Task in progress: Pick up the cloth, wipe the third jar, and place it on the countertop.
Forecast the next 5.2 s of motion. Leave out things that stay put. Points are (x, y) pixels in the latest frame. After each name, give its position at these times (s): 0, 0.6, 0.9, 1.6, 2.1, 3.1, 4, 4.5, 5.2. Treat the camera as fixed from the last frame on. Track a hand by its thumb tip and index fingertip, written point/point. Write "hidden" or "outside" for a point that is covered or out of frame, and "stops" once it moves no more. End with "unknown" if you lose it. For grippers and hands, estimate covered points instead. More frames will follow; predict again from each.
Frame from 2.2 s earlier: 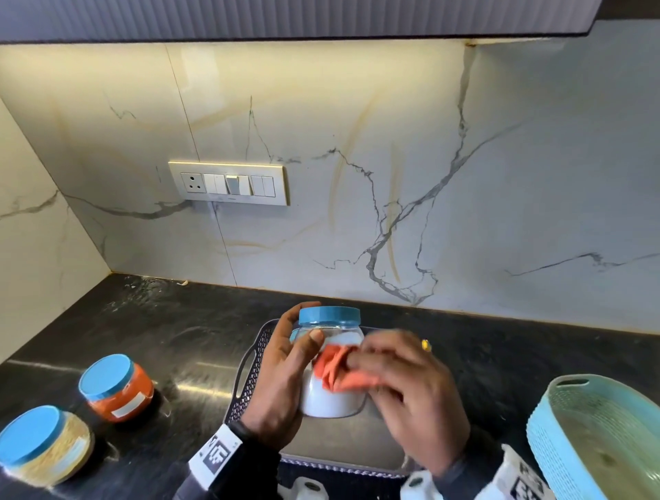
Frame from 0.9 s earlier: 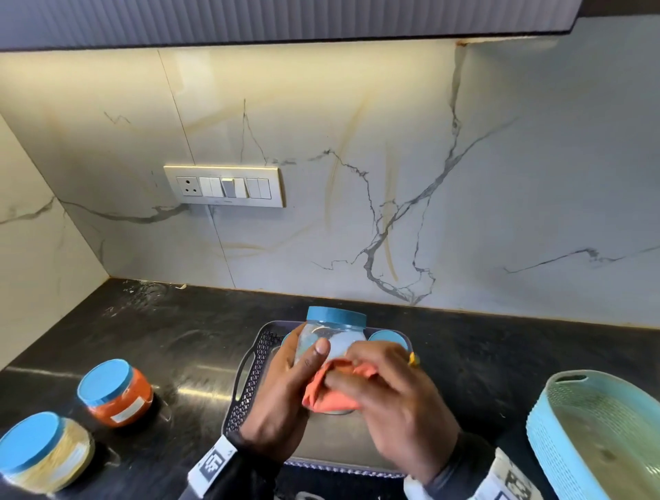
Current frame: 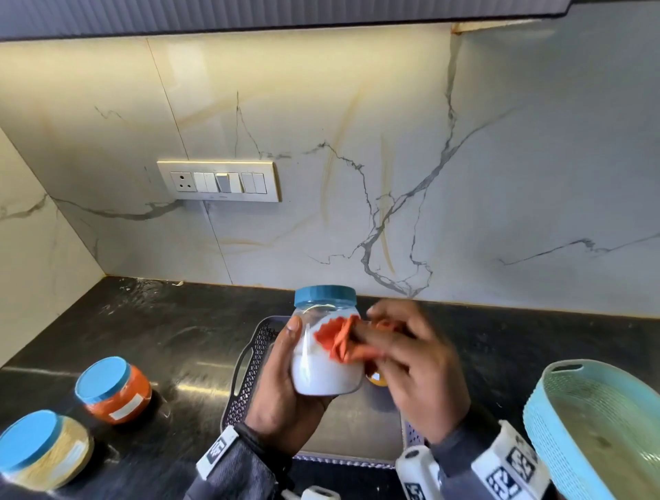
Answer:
orange cloth: (345, 339) (346, 324) (340, 323) (345, 344) (334, 373) (341, 325) (336, 377) (367, 354) (304, 373)
blue-lidded jar of white powder: (325, 342) (336, 347) (335, 341) (327, 344) (332, 347) (332, 355) (326, 342) (324, 358) (312, 340)
left hand: (306, 319)/(345, 316) (323, 310)/(346, 315) (318, 307)/(350, 315) (307, 323)/(353, 322) (313, 319)/(328, 306) (363, 376)/(320, 305) (322, 329)/(322, 306) (300, 318)/(310, 315) (280, 312)/(317, 323)
right hand: (373, 342)/(352, 324) (352, 333)/(342, 304) (357, 335)/(336, 315) (360, 350)/(353, 336) (356, 369)/(340, 363) (354, 342)/(338, 319) (361, 387)/(337, 370) (359, 343)/(352, 329) (311, 381)/(301, 385)

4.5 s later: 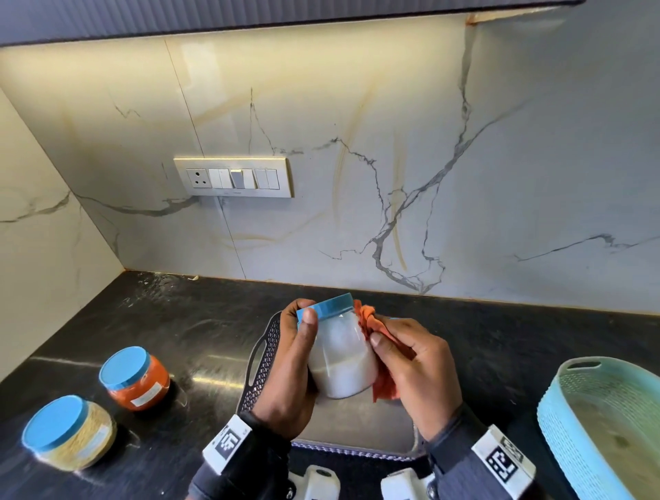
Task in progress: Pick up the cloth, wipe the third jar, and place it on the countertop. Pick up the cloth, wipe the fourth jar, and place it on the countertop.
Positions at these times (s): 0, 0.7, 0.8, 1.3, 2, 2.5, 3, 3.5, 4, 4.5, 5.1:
orange cloth: (379, 345) (318, 362) (322, 378) (363, 393) (328, 388) (339, 379) (346, 380) (375, 372) (458, 370) (471, 365) (459, 356)
blue-lidded jar of white powder: (337, 347) (326, 330) (324, 328) (318, 344) (258, 375) (187, 349) (183, 359) (191, 357) stops
left hand: (313, 309)/(323, 308) (294, 303)/(329, 315) (313, 309)/(312, 306) (310, 328)/(301, 304) (277, 348)/(260, 325) (202, 346)/(195, 312) (195, 363)/(192, 327) (235, 327)/(226, 304) (361, 333)/(354, 332) (415, 363)/(374, 310) (409, 360)/(383, 323)
right hand: (371, 335)/(364, 321) (325, 370)/(315, 373) (338, 377)/(324, 375) (361, 358)/(348, 342) (328, 365)/(318, 349) (343, 359)/(334, 343) (352, 365)/(344, 345) (384, 357)/(377, 340) (469, 355)/(464, 341) (471, 386)/(469, 331) (457, 355)/(460, 333)

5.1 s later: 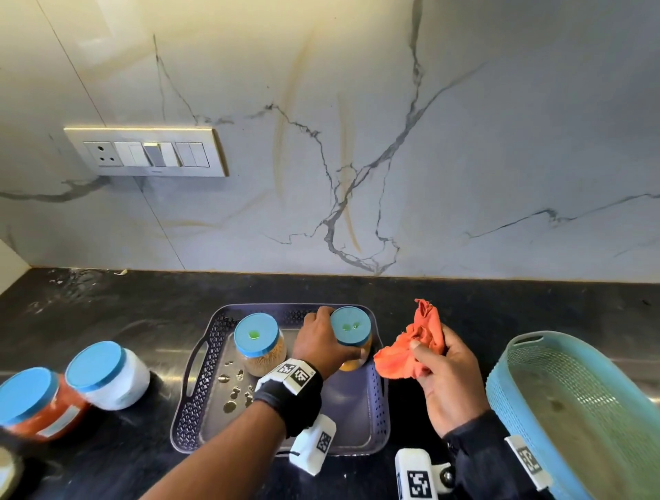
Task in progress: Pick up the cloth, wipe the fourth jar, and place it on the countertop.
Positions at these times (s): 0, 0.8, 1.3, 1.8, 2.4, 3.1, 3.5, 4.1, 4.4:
orange cloth: (412, 345) (339, 329) (342, 350) (356, 341) (341, 323) (321, 359) (350, 329) (354, 323) (344, 330)
blue-lidded jar of yellow-brown masala: (351, 336) (326, 348) (321, 343) (324, 354) (326, 356) (312, 348) (327, 363) (335, 361) (327, 359)
left hand: (363, 351)/(336, 313) (356, 369)/(333, 309) (350, 379)/(319, 321) (355, 396)/(327, 336) (357, 391)/(337, 335) (344, 394)/(311, 327) (353, 398)/(325, 336) (358, 398)/(331, 337) (352, 391)/(324, 331)
right hand: (411, 345)/(414, 321) (347, 353)/(336, 325) (346, 368)/(334, 352) (357, 355)/(347, 344) (342, 341)/(330, 323) (320, 369)/(312, 355) (335, 330)/(338, 324) (340, 322)/(346, 316) (330, 340)/(334, 329)

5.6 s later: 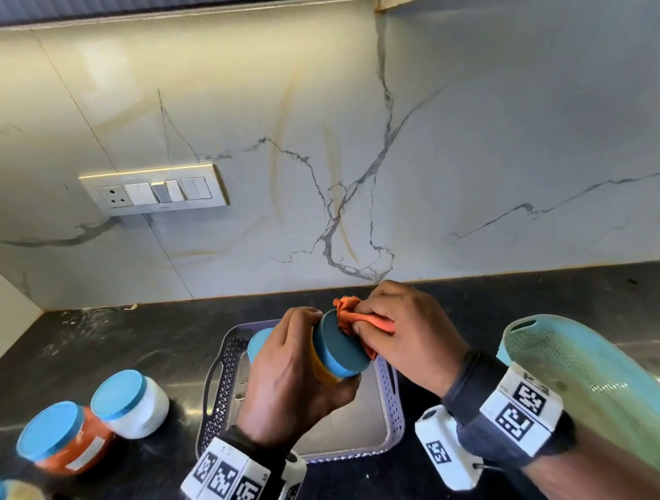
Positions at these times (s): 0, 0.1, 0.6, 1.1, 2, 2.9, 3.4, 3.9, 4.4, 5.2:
orange cloth: (359, 320) (357, 318) (354, 370) (376, 312) (349, 326) (297, 386) (314, 353) (337, 308) (341, 312) (322, 346)
blue-lidded jar of yellow-brown masala: (335, 348) (339, 351) (321, 347) (320, 358) (319, 357) (289, 342) (296, 354) (309, 351) (303, 344) (313, 364)
left hand: (359, 378)/(329, 325) (362, 382)/(335, 328) (357, 388)/(318, 321) (325, 342)/(302, 320) (315, 311)/(317, 308) (283, 292)/(283, 299) (282, 305)/(289, 297) (280, 293)/(293, 288) (275, 288)/(289, 279) (304, 310)/(309, 309)
right hand: (354, 326)/(349, 311) (351, 322)/(345, 308) (357, 369)/(347, 370) (367, 293)/(357, 292) (349, 326)/(336, 303) (316, 385)/(299, 386) (329, 357)/(313, 357) (341, 310)/(328, 303) (343, 322)/(333, 315) (341, 349)/(321, 343)

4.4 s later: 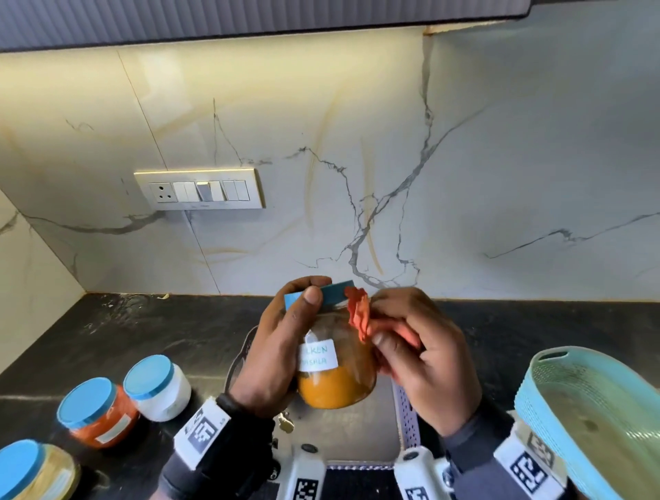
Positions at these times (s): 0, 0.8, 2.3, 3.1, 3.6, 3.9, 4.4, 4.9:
orange cloth: (371, 320) (349, 350) (363, 307) (365, 322) (347, 341) (333, 340) (340, 329) (360, 316)
blue-lidded jar of yellow-brown masala: (331, 346) (337, 368) (339, 343) (331, 329) (324, 316) (326, 337) (326, 335) (329, 333)
left hand: (310, 290)/(321, 283) (334, 314)/(336, 314) (330, 311)/(337, 298) (314, 289)/(330, 291) (279, 286)/(332, 287) (326, 309)/(326, 303) (302, 295)/(322, 300) (309, 300)/(349, 303)
right hand: (372, 330)/(363, 321) (367, 356)/(348, 347) (374, 318)/(365, 292) (376, 322)/(364, 306) (368, 341)/(347, 333) (359, 342)/(339, 338) (370, 330)/(349, 318) (376, 321)/(363, 306)

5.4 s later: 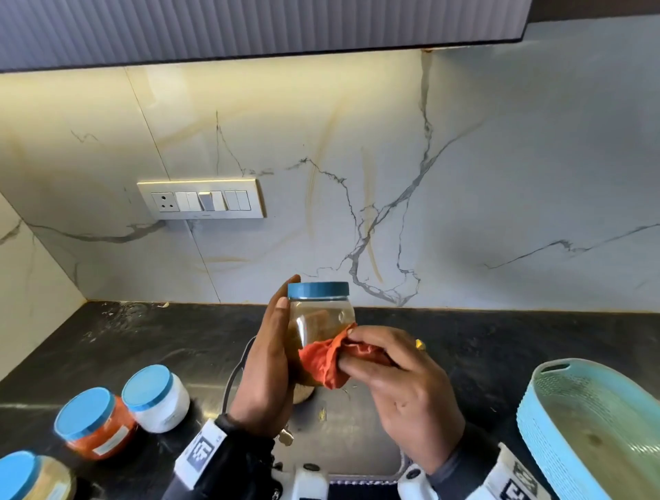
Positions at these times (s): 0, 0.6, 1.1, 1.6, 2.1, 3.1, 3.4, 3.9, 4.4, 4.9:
orange cloth: (332, 359) (330, 359) (337, 363) (352, 337) (327, 335) (374, 379) (330, 365) (275, 444) (240, 429) (230, 432)
blue-lidded jar of yellow-brown masala: (321, 332) (310, 331) (321, 325) (329, 350) (317, 348) (329, 374) (307, 371) (217, 427) (86, 489) (94, 482)
left hand: (284, 295)/(305, 281) (287, 300)/(319, 300) (293, 302)/(320, 287) (330, 322)/(327, 303) (310, 314)/(331, 317) (321, 345)/(332, 338) (307, 342)/(311, 338) (227, 409)/(201, 376) (98, 498)/(69, 451) (104, 489)/(72, 455)
right hand: (362, 361)/(337, 356) (363, 361)/(339, 345) (365, 363)/(340, 356) (377, 341)/(359, 322) (363, 345)/(340, 331) (363, 347)/(353, 326) (350, 372)/(330, 352) (306, 446)/(273, 441) (261, 425)/(238, 404) (251, 428)/(226, 402)

